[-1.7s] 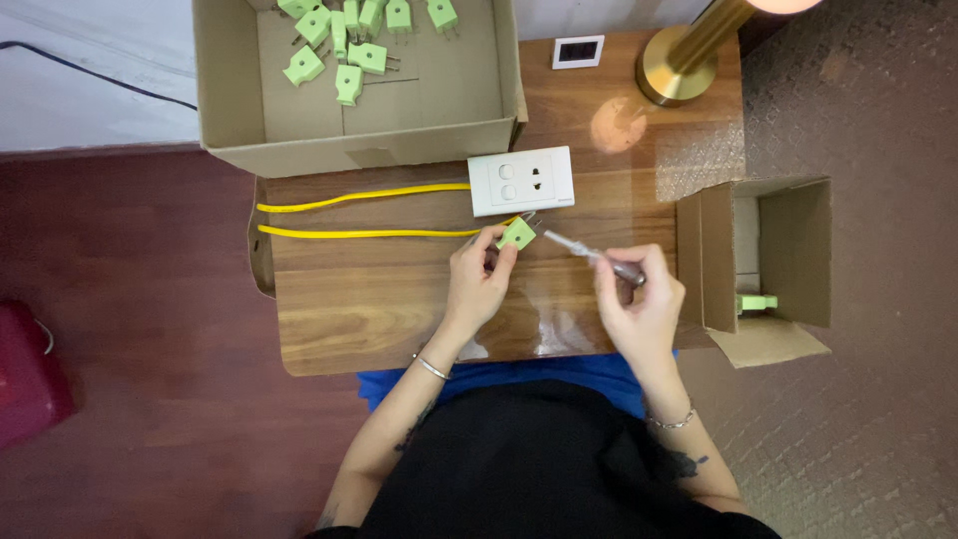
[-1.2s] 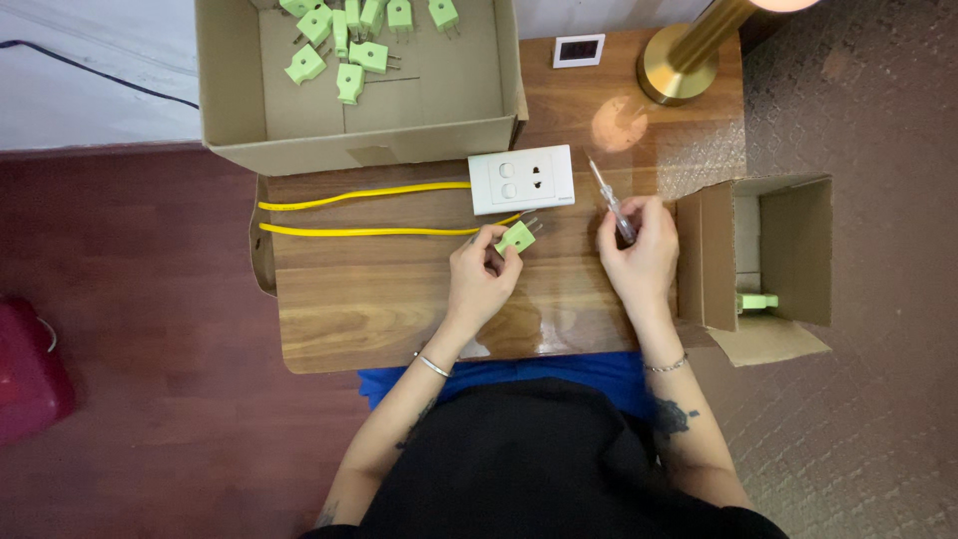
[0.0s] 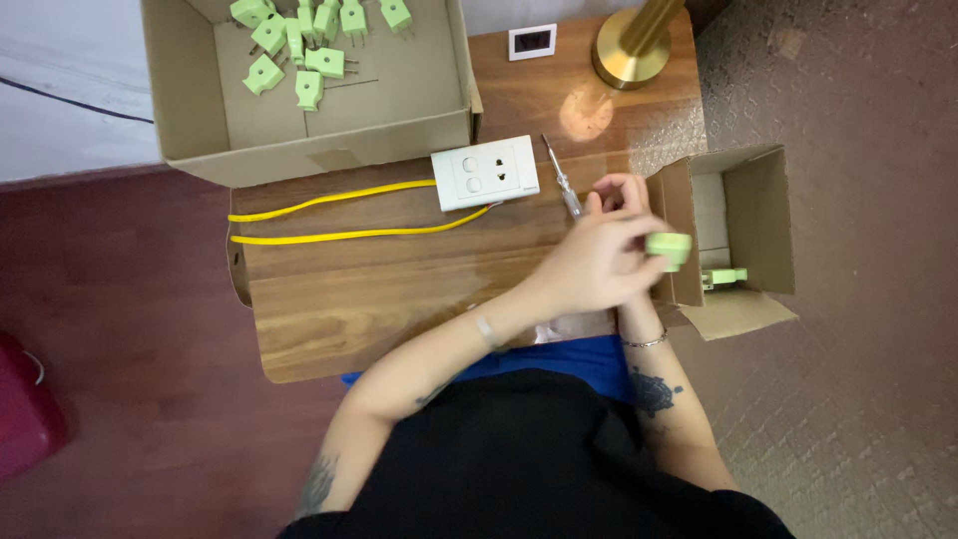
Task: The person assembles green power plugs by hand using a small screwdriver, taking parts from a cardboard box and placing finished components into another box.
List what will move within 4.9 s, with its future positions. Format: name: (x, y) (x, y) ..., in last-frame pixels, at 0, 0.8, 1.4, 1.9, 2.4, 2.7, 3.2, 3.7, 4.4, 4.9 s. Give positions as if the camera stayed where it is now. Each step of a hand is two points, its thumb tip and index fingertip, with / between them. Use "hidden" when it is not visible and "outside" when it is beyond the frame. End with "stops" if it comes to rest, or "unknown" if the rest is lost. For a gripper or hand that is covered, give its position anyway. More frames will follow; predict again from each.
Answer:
clear-handled screwdriver: (563, 180) (563, 180) (563, 180) (563, 180) (563, 180) (563, 180) (563, 180) (537, 167) (547, 180) (459, 187)
green power plug: (308, 90) (308, 90) (308, 90) (366, 142) (425, 196) (462, 228) (500, 246) stops
left hand: (666, 264)/(672, 240) (724, 273)/(733, 280) (626, 128)/(676, 111) (318, 91)/(296, 64) (323, 108)/(309, 94) (457, 245)/(458, 216) (500, 259)/(495, 239) stops
right hand: (586, 202)/(595, 188) (603, 196)/(600, 196) (602, 203)/(609, 215) (598, 198)/(596, 198) (601, 205)/(597, 203) (599, 207)/(600, 201) (590, 203)/(591, 196) (570, 206)/(581, 200) (591, 201)/(607, 197) (517, 221)/(539, 214)

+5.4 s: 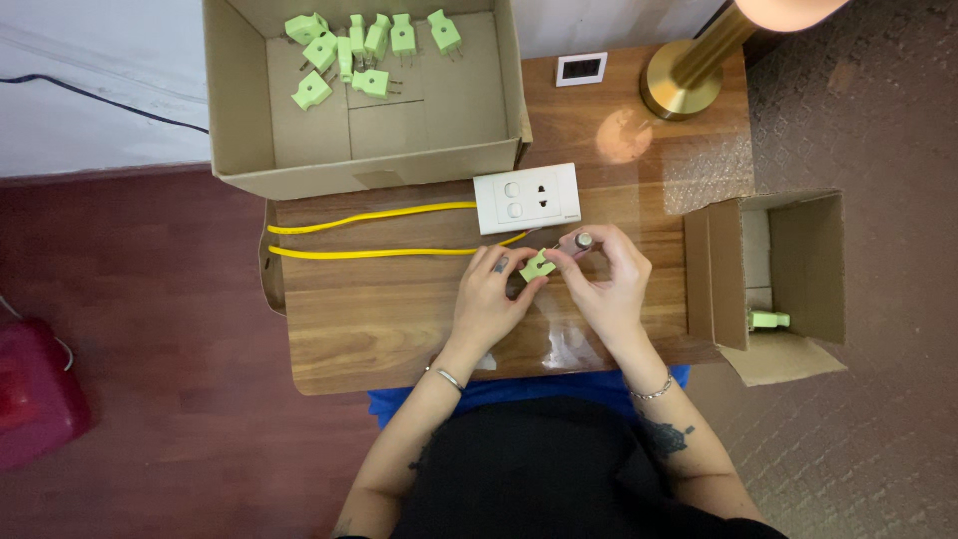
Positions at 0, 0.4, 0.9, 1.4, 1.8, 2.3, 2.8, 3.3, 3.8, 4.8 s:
clear-handled screwdriver: (567, 250) (565, 243) (554, 244) (563, 268) (564, 266) (549, 273) (557, 274) (566, 264) (563, 274) (563, 277)
right hand: (547, 246)/(571, 244) (541, 251)/(562, 247) (535, 257)/(543, 251) (561, 260)/(530, 249) (543, 268)/(555, 245) (541, 287)/(536, 239) (540, 275)/(543, 258) (538, 280)/(543, 232) (550, 269)/(541, 255) (550, 270)/(535, 258)

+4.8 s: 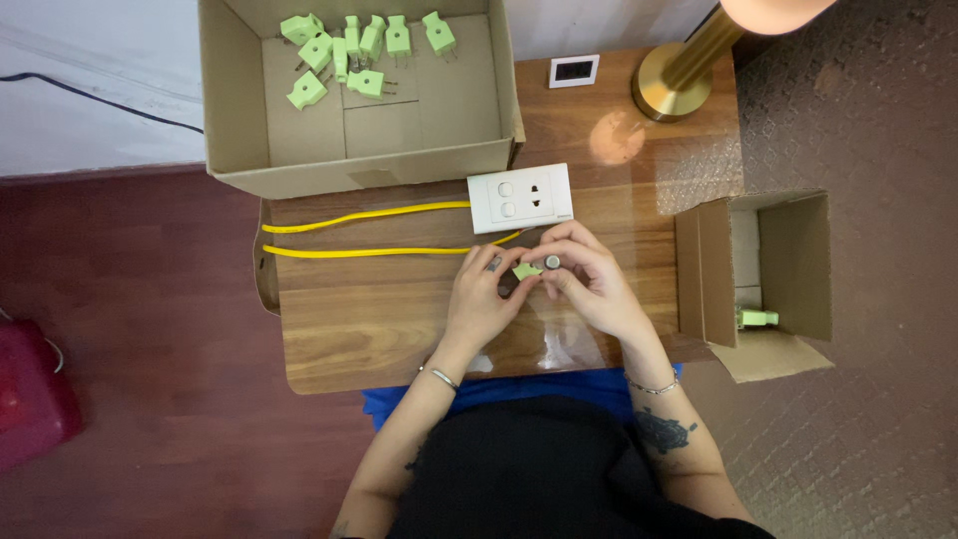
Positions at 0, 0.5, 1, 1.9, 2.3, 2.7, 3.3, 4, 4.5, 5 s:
right hand: (543, 268)/(528, 256) (531, 286)/(550, 261) (545, 266)/(531, 252) (545, 263)/(533, 247) (537, 277)/(549, 244) (546, 265)/(537, 251) (534, 281)/(553, 258) (549, 272)/(532, 235) (537, 274)/(556, 256) (540, 266)/(541, 245)

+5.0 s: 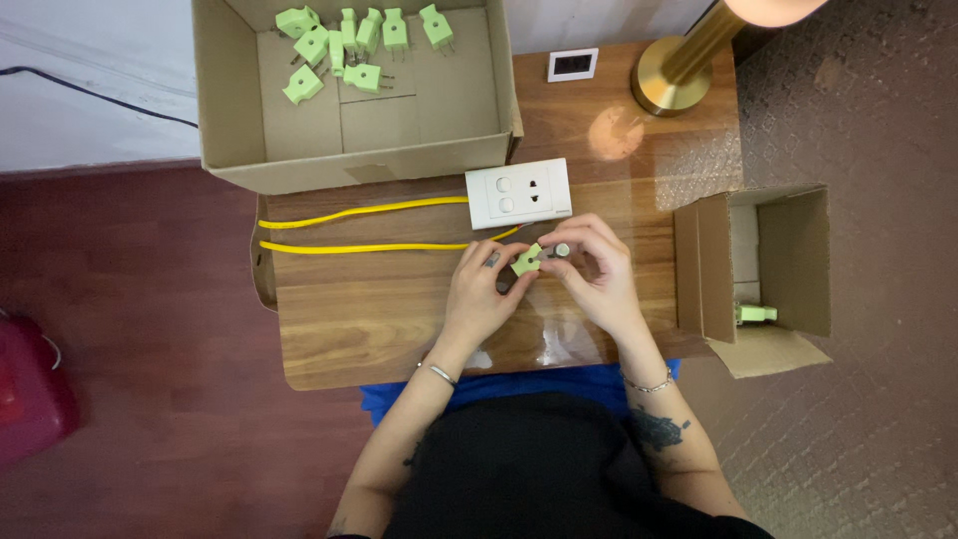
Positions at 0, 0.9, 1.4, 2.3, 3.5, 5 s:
clear-handled screwdriver: (552, 253) (641, 233) (621, 199) (613, 198) stops
left hand: (534, 274)/(526, 251) (534, 275)/(527, 252) (536, 275)/(527, 252) (535, 274)/(528, 250) (527, 294)/(525, 267) (523, 293)/(520, 265)
right hand: (538, 262)/(539, 241) (630, 228)/(643, 223) (624, 217)/(637, 223) (570, 246)/(567, 238) (563, 251)/(561, 243) (536, 290)/(537, 266)

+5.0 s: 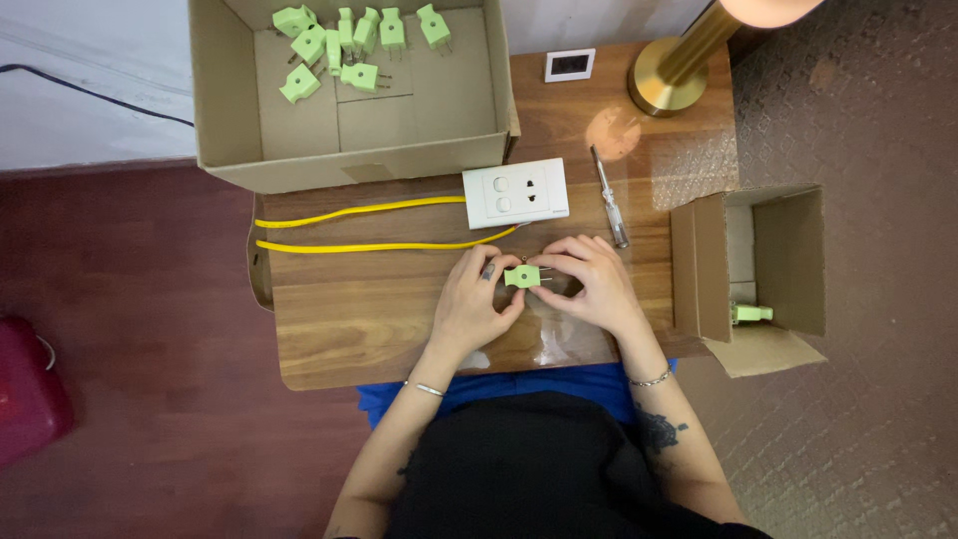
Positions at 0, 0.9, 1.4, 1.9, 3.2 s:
green plug cover: hidden hidden (527, 270) (538, 244) (542, 247)
right hand: (532, 289)/(533, 265) (533, 286)/(533, 264) (534, 282)/(534, 258) (555, 252)/(548, 238) (553, 252)/(546, 245)

